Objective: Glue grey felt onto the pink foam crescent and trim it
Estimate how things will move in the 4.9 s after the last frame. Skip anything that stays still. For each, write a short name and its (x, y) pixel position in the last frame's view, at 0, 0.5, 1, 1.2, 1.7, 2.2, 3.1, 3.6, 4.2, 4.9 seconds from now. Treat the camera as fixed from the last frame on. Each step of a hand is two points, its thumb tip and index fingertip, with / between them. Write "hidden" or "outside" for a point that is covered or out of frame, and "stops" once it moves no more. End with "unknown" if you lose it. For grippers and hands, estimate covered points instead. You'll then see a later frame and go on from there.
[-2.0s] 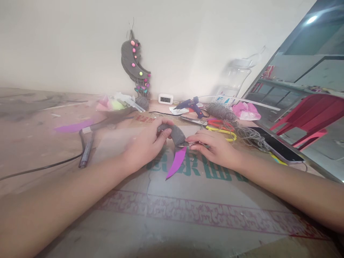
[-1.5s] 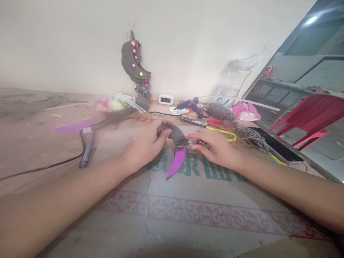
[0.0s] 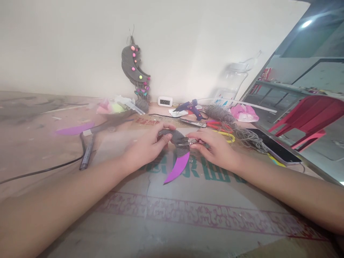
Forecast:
grey and pink foam crescent: (182, 145) (182, 145) (183, 145) (182, 138) (183, 139) (183, 139) (184, 147) (182, 144) stops
small metal thread snips: (191, 141) (194, 135) (197, 137) (198, 135) (199, 136) (198, 137) (195, 134) (196, 132) (190, 146) (190, 147)
right hand: (192, 146)/(187, 138) (194, 141)/(189, 131) (187, 141)/(193, 148) (188, 136)/(194, 143) (189, 136)/(193, 143) (188, 138)/(192, 144) (187, 139)/(191, 147) (195, 136)/(188, 129) (191, 150)/(187, 144) (191, 151)/(188, 147)

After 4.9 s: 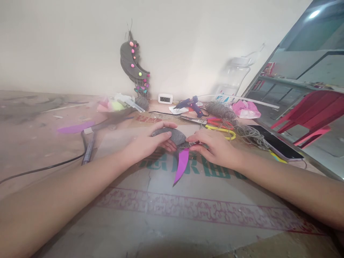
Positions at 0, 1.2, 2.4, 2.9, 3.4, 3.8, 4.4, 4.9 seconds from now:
grey and pink foam crescent: (181, 141) (181, 140) (184, 141) (185, 145) (186, 152) (184, 157) stops
small metal thread snips: (190, 144) (193, 140) (195, 124) (196, 130) (194, 135) (192, 137) (192, 137) (195, 129)
left hand: (174, 133)/(177, 128) (173, 132)/(176, 127) (176, 134)/(174, 135) (176, 133)/(175, 138) (178, 139)/(176, 144) (179, 142)/(176, 147) (179, 142)/(176, 148) (177, 139)/(178, 144)
right hand: (191, 148)/(188, 144) (193, 143)/(189, 137) (198, 130)/(195, 127) (196, 133)/(194, 128) (193, 138)/(190, 132) (191, 140)/(188, 136) (191, 140)/(188, 137) (195, 135)/(193, 127)

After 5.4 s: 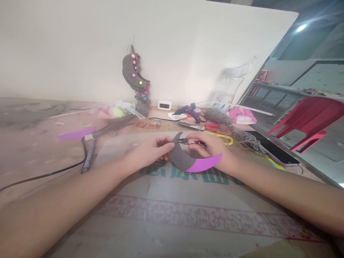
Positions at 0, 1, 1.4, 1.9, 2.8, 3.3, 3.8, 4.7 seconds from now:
grey and pink foam crescent: (183, 162) (182, 156) (182, 152) (179, 149) (171, 150) (170, 151) stops
small metal thread snips: (191, 142) (193, 136) (191, 137) (194, 134) (197, 128) (191, 145) (188, 148) (188, 149)
left hand: (176, 146)/(176, 150) (175, 142)/(176, 143) (174, 139)/(175, 145) (170, 136)/(168, 141) (170, 135)/(168, 140) (171, 136)/(172, 139) stops
right hand: (189, 145)/(187, 140) (192, 140)/(190, 135) (192, 142)/(187, 135) (202, 130)/(195, 125) (200, 132)/(195, 127) (192, 147)/(184, 143) (189, 151)/(183, 146) (189, 151)/(183, 147)

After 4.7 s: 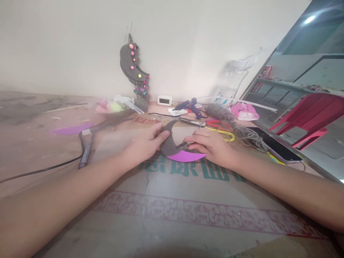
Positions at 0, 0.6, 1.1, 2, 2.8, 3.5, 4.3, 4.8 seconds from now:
grey and pink foam crescent: (169, 148) (169, 148) (170, 151) (169, 151) (170, 151) (171, 154) (171, 152) (167, 147)
left hand: (171, 132)/(172, 136) (172, 133)/(171, 138) (173, 134)/(173, 140) (173, 135)/(172, 141) (172, 134)/(170, 143) (174, 137)/(173, 145) (173, 136)/(170, 144) (168, 129)/(170, 133)

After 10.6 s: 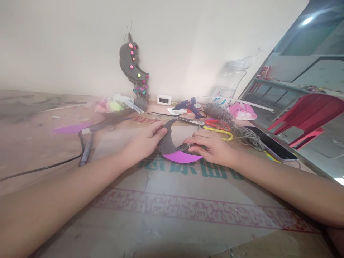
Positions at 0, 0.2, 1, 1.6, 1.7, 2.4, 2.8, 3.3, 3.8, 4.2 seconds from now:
left hand: (168, 129)/(173, 128) (169, 129)/(173, 128) (169, 129)/(170, 133) (168, 129)/(170, 134) (168, 129)/(170, 134) (169, 129)/(170, 135) (168, 128)/(170, 134) (168, 129)/(167, 137) (168, 130)/(171, 133) (173, 135)/(171, 143)

